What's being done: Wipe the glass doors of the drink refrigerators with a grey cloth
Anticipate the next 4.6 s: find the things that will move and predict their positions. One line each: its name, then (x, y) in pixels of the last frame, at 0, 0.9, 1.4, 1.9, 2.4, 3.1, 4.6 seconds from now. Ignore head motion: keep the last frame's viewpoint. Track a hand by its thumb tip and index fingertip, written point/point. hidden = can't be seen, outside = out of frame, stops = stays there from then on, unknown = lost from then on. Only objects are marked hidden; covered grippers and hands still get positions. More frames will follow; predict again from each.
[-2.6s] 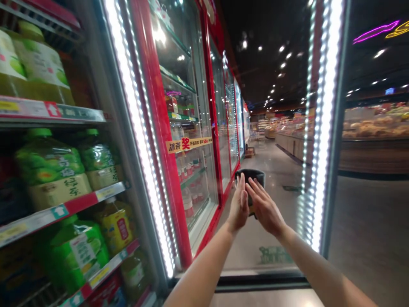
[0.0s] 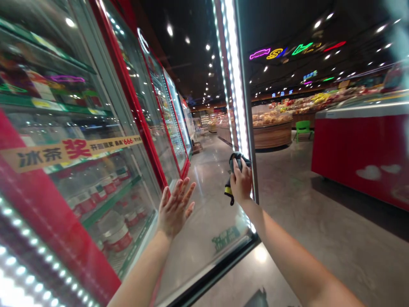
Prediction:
grey cloth with yellow trim: (236, 169) (255, 178) (255, 198) (241, 200) (242, 201) (207, 196) (186, 203)
glass refrigerator door with LED strips: (163, 136) (165, 141) (167, 142) (170, 145) (168, 147) (163, 149) (161, 154)
left hand: (192, 201)/(195, 185) (195, 203)/(194, 185) (195, 201)/(194, 184) (191, 215)/(187, 199) (177, 253)/(173, 235) (176, 255)/(173, 235) (153, 274)/(116, 271)
right hand: (235, 176)/(233, 162) (253, 190)/(244, 180) (256, 205)/(245, 196) (238, 207)/(237, 194) (234, 211)/(233, 198) (205, 211)/(197, 202) (183, 220)/(172, 209)

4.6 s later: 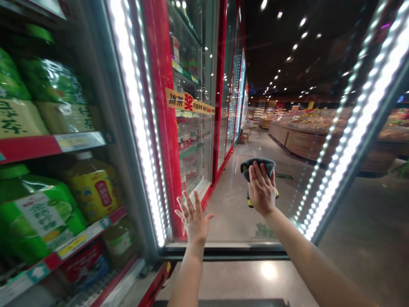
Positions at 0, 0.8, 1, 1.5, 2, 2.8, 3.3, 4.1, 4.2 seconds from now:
grey cloth with yellow trim: (258, 171) (216, 188) (240, 169) (255, 176) (269, 192) (309, 208) (306, 215) (354, 144) (346, 157)
glass refrigerator door with LED strips: (246, 119) (247, 118) (247, 117) (248, 116) (254, 115) (254, 119) (254, 115) stops
left hand: (209, 212)/(195, 194) (209, 213)/(194, 194) (209, 212)/(194, 194) (222, 212)/(224, 192) (234, 214)/(238, 193) (236, 210)/(235, 188) (236, 208)/(234, 185) (232, 206)/(233, 186) (233, 205)/(236, 187)
right hand: (248, 185)/(245, 171) (210, 199)/(198, 193) (235, 186)/(226, 176) (252, 189)/(245, 176) (264, 205)/(258, 192) (303, 210)/(313, 196) (305, 223)/(309, 206) (332, 156)/(335, 141) (325, 166)/(328, 153)

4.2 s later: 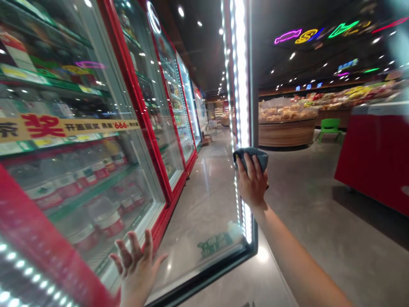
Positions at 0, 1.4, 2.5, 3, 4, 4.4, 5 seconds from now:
grey cloth with yellow trim: (251, 160) (248, 222) (216, 248) (212, 244) (182, 260) (149, 268) (140, 286)
glass refrigerator door with LED strips: (163, 128) (160, 155) (159, 157) (157, 160) (147, 166) (148, 170) (142, 176)
left hand: (159, 251)/(145, 234) (169, 267)/(164, 252) (167, 269)/(166, 251) (158, 279)/(159, 261) (134, 293)/(123, 277) (126, 295)/(105, 284) (112, 304)/(76, 296)
right hand: (240, 172)/(236, 159) (244, 234)/(240, 218) (213, 255)/(205, 242) (208, 251)/(197, 239) (180, 271)/(163, 268) (152, 280)/(129, 278) (139, 298)/(112, 300)

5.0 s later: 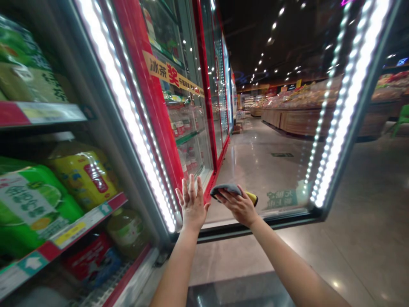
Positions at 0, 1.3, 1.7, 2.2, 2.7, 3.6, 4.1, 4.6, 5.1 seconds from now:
grey cloth with yellow trim: (229, 192) (296, 190) (275, 169) (247, 164) (222, 173) (172, 179) (177, 203) (165, 200) (164, 195)
glass refrigerator door with LED strips: (240, 107) (242, 96) (241, 97) (242, 97) (236, 105) (223, 113) (225, 114) (225, 117) (223, 118)
left hand: (209, 199)/(199, 179) (230, 198)/(233, 176) (230, 197)/(233, 176) (228, 194)/(232, 179) (228, 190)/(228, 174) (186, 187)/(174, 174) (181, 212)/(179, 199) (168, 213)/(168, 197) (169, 206)/(169, 190)
right hand: (228, 200)/(214, 194) (293, 186)/(307, 175) (268, 179)/(268, 165) (240, 174)/(248, 156) (245, 183)/(237, 170) (237, 191)/(232, 179) stops

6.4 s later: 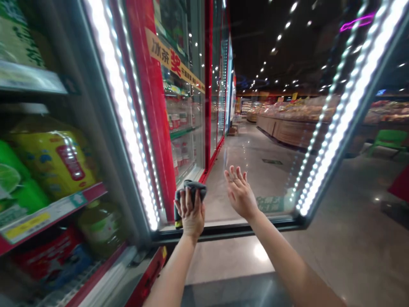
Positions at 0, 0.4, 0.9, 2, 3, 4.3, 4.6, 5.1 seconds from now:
grey cloth with yellow trim: (190, 194) (188, 188) (207, 201) (249, 198) (290, 209) (175, 231) (163, 245) (147, 235)
glass refrigerator door with LED strips: (243, 102) (240, 105) (240, 109) (244, 111) (254, 110) (235, 126) (232, 127) (231, 131)
left hand: (199, 208)/(197, 195) (196, 201)/(196, 188) (209, 211)/(219, 200) (251, 210)/(264, 200) (298, 218)/(311, 214) (179, 240)/(191, 230) (168, 249)/(179, 239) (147, 248)/(160, 230)
right hand: (232, 189)/(226, 172) (257, 205)/(240, 198) (272, 213)/(254, 204) (300, 221)/(281, 213) (325, 225)/(313, 220) (230, 224)/(216, 221) (231, 221)/(217, 214) (232, 223)/(218, 217)

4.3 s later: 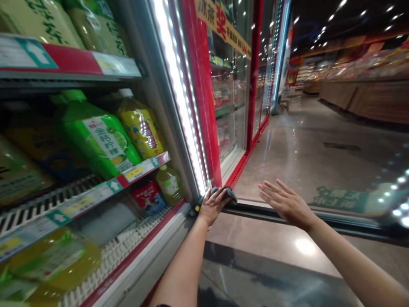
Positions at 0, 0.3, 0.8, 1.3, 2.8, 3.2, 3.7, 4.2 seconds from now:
grey cloth with yellow trim: (218, 196) (208, 205) (197, 194) (208, 208) (321, 211) (348, 206) outside (398, 185)
glass refrigerator door with LED strips: (294, 85) (290, 88) (288, 93) (285, 94) (308, 64) (320, 49) (347, 38) (340, 33)
left hand: (221, 204)/(232, 199) (212, 209)/(220, 203) (197, 204)/(206, 192) (212, 217)/(220, 212) (344, 227)/(355, 221) (365, 220)/(377, 221) (394, 188)/outside (390, 177)/(400, 177)
right hand: (274, 201)/(258, 195) (276, 198)/(260, 188) (276, 200)/(261, 191) (276, 198)/(263, 190) (408, 229)/(373, 213) outside outside outside

